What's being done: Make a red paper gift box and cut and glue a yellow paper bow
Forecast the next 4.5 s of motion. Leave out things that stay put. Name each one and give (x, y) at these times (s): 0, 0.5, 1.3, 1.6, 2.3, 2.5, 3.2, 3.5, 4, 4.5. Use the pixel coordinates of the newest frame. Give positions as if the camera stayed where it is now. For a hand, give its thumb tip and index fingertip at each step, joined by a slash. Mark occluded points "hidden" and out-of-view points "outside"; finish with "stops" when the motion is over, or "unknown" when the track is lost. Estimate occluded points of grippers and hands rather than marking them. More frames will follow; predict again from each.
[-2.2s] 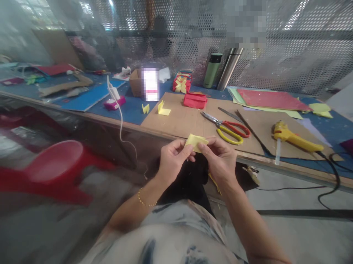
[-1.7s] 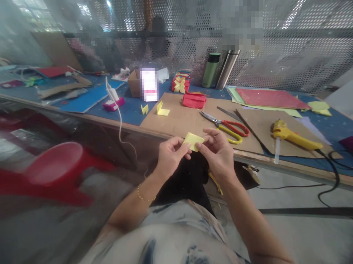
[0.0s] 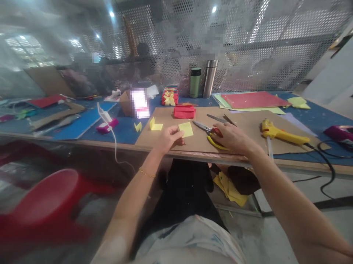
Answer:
red and yellow handled scissors: (213, 133) (218, 137) (215, 149) stops
right hand: (213, 136)/(214, 131) (210, 144)/(210, 135) (203, 152)/(207, 149) stops

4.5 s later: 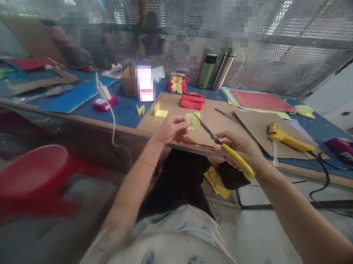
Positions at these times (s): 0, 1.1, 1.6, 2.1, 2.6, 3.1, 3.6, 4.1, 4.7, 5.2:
yellow paper for the bow: (193, 120) (193, 122) (194, 122) (192, 121) (192, 119) (192, 119) (192, 120) (192, 119) (205, 99) (230, 89)
red and yellow handled scissors: (221, 143) (223, 142) (222, 143) (241, 127) (228, 116) (224, 117) (222, 116) (224, 116) (223, 122) (223, 122)
left hand: (195, 125)/(189, 127) (196, 126)/(186, 129) (196, 126)/(185, 130) (194, 124)/(187, 127) (193, 121)/(188, 123) (194, 122)/(185, 128) (193, 122)/(186, 127) (194, 123)/(185, 128) (203, 104)/(193, 110) (211, 110)/(212, 112)
right hand: (210, 147)/(213, 143) (212, 150)/(215, 142) (211, 149)/(212, 143) (228, 129)/(231, 127) (225, 117)/(226, 118) (218, 119)/(220, 121) (218, 117)/(220, 120) (221, 115)/(224, 116) (208, 103)/(211, 111) (231, 93)/(226, 98)

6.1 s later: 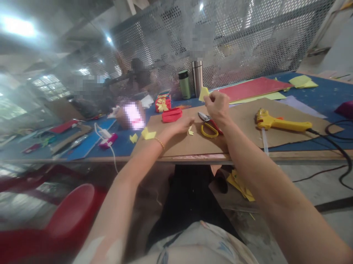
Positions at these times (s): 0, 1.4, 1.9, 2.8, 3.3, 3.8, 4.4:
yellow paper for the bow: (204, 94) (201, 100) (197, 103) (193, 107) (194, 107) (192, 107) (182, 114)
small folded yellow paper: (133, 138) (133, 138) (133, 138) (135, 140) hidden hidden (119, 143)
larger folded yellow paper: (148, 134) (148, 134) (148, 134) (148, 134) (149, 137) (138, 138) (131, 138)
left hand: (190, 126)/(196, 125) (179, 133)/(184, 135) unknown
right hand: (204, 98)/(207, 104) (203, 103)/(205, 108) (200, 107)/(202, 110) (196, 112)/(200, 114) (196, 111)/(201, 115) (196, 112)/(201, 116) (184, 116)/(190, 123)

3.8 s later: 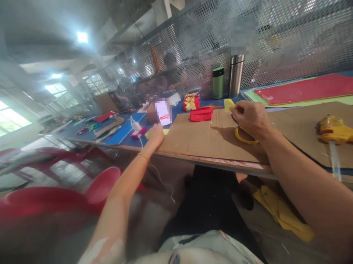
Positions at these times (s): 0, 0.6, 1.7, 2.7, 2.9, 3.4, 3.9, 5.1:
yellow paper for the bow: (229, 105) (216, 112) (212, 120) (208, 122) (206, 123) (209, 120) (211, 117) (205, 117)
left hand: (158, 130)/(160, 128) (204, 116)/(203, 118) (210, 118)/(209, 121) (208, 119)/(205, 119) (210, 118)/(205, 120) (208, 118)/(210, 119) (207, 116)/(205, 120) (196, 109)/(195, 116)
right hand: (232, 110)/(238, 115) (218, 114)/(224, 122) (217, 117)/(224, 124) (215, 118)/(215, 118) (212, 124)/(209, 124) (214, 121)/(221, 125) (214, 119)/(220, 121) (214, 115)/(221, 123)

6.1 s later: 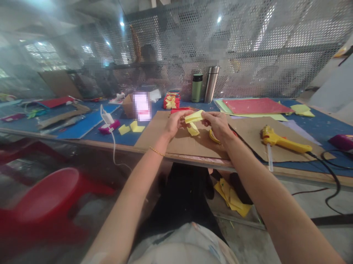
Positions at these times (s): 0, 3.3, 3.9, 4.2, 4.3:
left hand: (186, 112)/(193, 114) (191, 112)/(193, 121) (186, 107)/(195, 121) (187, 108)/(195, 126) (194, 113)/(196, 126)

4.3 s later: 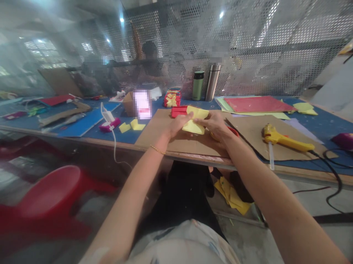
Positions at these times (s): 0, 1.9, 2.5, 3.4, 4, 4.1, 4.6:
yellow paper for the bow: (195, 120) (193, 120) (183, 126) (179, 126) (179, 129) (179, 132) (185, 144)
red and yellow handled scissors: (217, 134) (217, 134) (213, 129) (216, 124) (230, 174) (233, 184) (216, 193)
left hand: (195, 111)/(197, 124) (194, 119)/(190, 122) (184, 126)/(181, 129) (177, 126)/(176, 131) (179, 130)/(178, 138) (180, 134)/(178, 143) (184, 146)/(181, 158)
right hand: (191, 121)/(194, 118) (194, 122)/(195, 121) (205, 123)/(210, 128) (214, 126)/(216, 123) (220, 180)/(214, 162) (224, 192)/(216, 173) (209, 200)/(205, 183)

